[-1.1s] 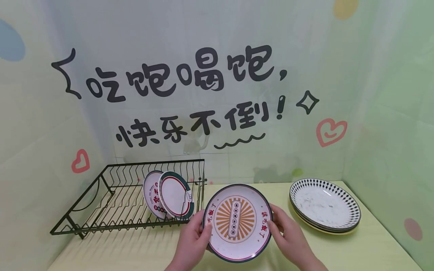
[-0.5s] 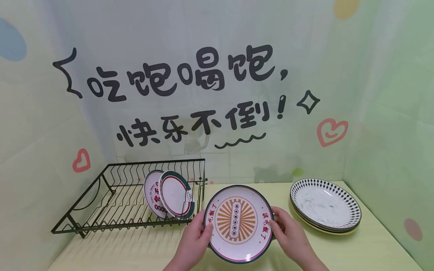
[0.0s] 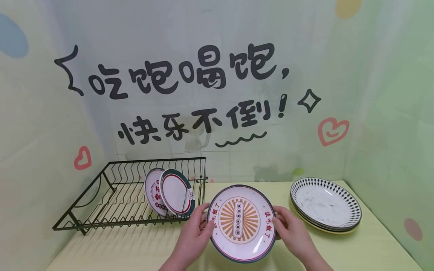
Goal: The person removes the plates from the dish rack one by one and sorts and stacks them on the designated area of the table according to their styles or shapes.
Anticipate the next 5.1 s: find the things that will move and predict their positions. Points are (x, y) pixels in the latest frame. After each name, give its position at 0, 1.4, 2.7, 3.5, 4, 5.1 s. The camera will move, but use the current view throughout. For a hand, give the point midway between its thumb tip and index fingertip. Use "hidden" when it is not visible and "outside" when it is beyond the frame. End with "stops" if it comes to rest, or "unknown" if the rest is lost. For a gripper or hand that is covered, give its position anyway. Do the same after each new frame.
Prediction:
small plate with orange sunburst pattern: (241, 223) (256, 215) (256, 218) (254, 219) stops
left hand: (210, 208) (183, 194) (162, 190) (151, 186) (147, 183) (147, 179)
right hand: (266, 210) (278, 206) (276, 209) (274, 212) (273, 214) (277, 203)

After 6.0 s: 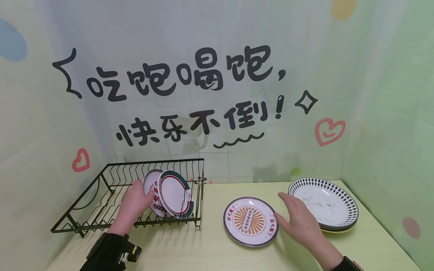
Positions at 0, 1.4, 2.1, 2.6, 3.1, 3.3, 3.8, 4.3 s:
small plate with red Chinese characters: (155, 192) (155, 192) (152, 188) (142, 179) (127, 167) (124, 166) (130, 167) (143, 171)
left hand: (145, 184) (148, 191) (138, 187) (126, 182) (112, 175) (109, 174) (113, 177) (124, 181)
right hand: (272, 201) (259, 212) (256, 211) (256, 208) (255, 206) stops

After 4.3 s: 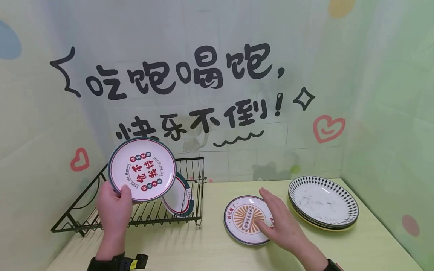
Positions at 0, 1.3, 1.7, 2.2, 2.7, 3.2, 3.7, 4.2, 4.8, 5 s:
small plate with red Chinese characters: (142, 169) (182, 181) (199, 189) (216, 203) (225, 209) (228, 212) (229, 213) (231, 214) (238, 213) (242, 212)
left hand: (124, 179) (161, 186) (177, 192) (193, 201) (201, 204) (203, 206) (204, 206) (205, 206) (198, 202) (194, 202)
right hand: (254, 203) (253, 199) (252, 198) (251, 200) (251, 199) (252, 199) (253, 202) (254, 200) (261, 200) (264, 199)

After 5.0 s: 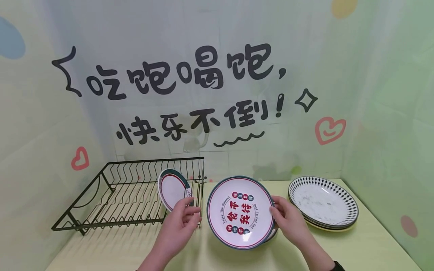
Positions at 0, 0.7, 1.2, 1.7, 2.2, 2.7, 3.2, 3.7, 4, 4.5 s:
small plate with red Chinese characters: (241, 213) (249, 211) (251, 213) (255, 213) (256, 216) (257, 218) stops
left hand: (195, 203) (183, 196) (173, 193) (166, 191) (162, 189) (160, 189) stops
right hand: (263, 201) (271, 201) (273, 202) (274, 204) (276, 206) (277, 208) (278, 210) stops

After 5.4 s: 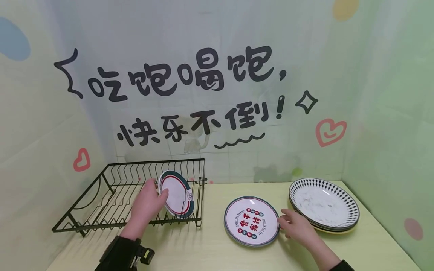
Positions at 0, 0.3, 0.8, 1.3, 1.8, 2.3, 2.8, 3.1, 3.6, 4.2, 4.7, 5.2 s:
small plate with teal rim and red ring: (176, 194) (176, 195) (176, 195) (176, 194) (176, 194) (175, 194) (169, 187) (169, 186) (168, 178) (171, 174) (177, 178) (186, 183)
left hand: (160, 184) (161, 185) (161, 188) (162, 189) (161, 190) (161, 189) (154, 184) (154, 183) (150, 176) (153, 172) (158, 178) (166, 184)
right hand: (275, 211) (275, 208) (273, 205) (271, 204) (269, 204) (267, 203) (266, 203) (266, 202) (265, 202) (263, 201) stops

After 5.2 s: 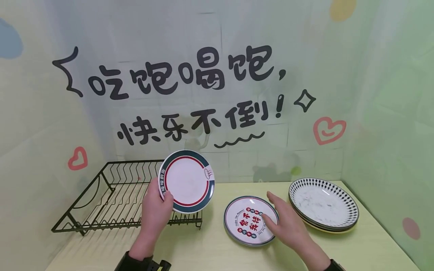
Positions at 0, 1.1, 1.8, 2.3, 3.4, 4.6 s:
small plate with teal rim and red ring: (186, 181) (208, 192) (221, 203) (228, 208) (236, 214) (238, 211)
left hand: (166, 182) (185, 190) (197, 197) (204, 199) (210, 202) (209, 198)

